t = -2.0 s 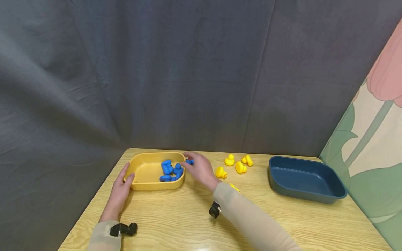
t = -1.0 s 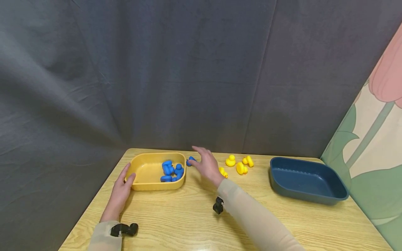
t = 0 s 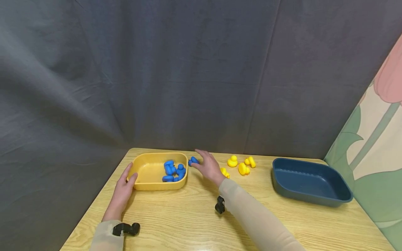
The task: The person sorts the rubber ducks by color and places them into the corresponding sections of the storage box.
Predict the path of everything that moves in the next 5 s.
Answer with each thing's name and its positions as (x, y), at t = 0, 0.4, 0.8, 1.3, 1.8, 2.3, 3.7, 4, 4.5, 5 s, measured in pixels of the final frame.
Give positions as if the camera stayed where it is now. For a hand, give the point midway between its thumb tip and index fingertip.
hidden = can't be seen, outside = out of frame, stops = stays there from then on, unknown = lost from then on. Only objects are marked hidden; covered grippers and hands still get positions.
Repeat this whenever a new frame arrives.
blue rubber duck: (193, 161) (193, 161) (193, 161) (194, 162) (194, 163) (196, 165) (198, 160) (199, 159) (191, 159) (181, 164)
right hand: (198, 156) (198, 157) (198, 158) (197, 160) (195, 162) (196, 166) (200, 161) (200, 159) (192, 158) (181, 163)

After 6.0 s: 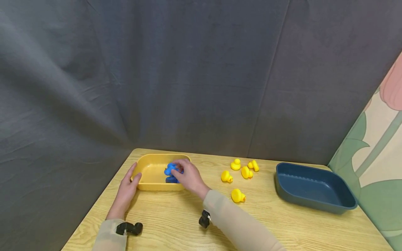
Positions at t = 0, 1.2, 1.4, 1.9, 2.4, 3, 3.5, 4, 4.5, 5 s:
blue rubber duck: (171, 169) (147, 174) stops
right hand: (176, 168) (181, 166) (184, 166) (192, 164) (200, 167) (215, 172) (229, 177) (242, 180) (260, 183) (275, 183)

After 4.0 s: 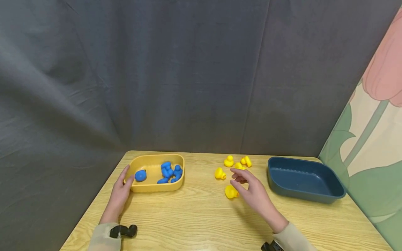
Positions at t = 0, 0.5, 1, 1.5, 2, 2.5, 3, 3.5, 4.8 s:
right hand: (235, 176) (252, 178) (267, 178) (281, 175) (296, 171) (314, 169) (328, 172) (334, 175) (343, 178)

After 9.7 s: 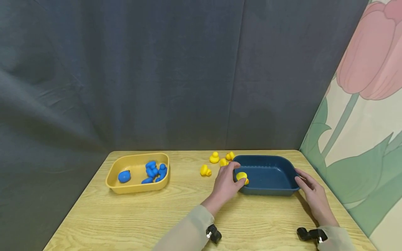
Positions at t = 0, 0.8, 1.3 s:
left hand: (248, 172) (222, 164) (212, 165)

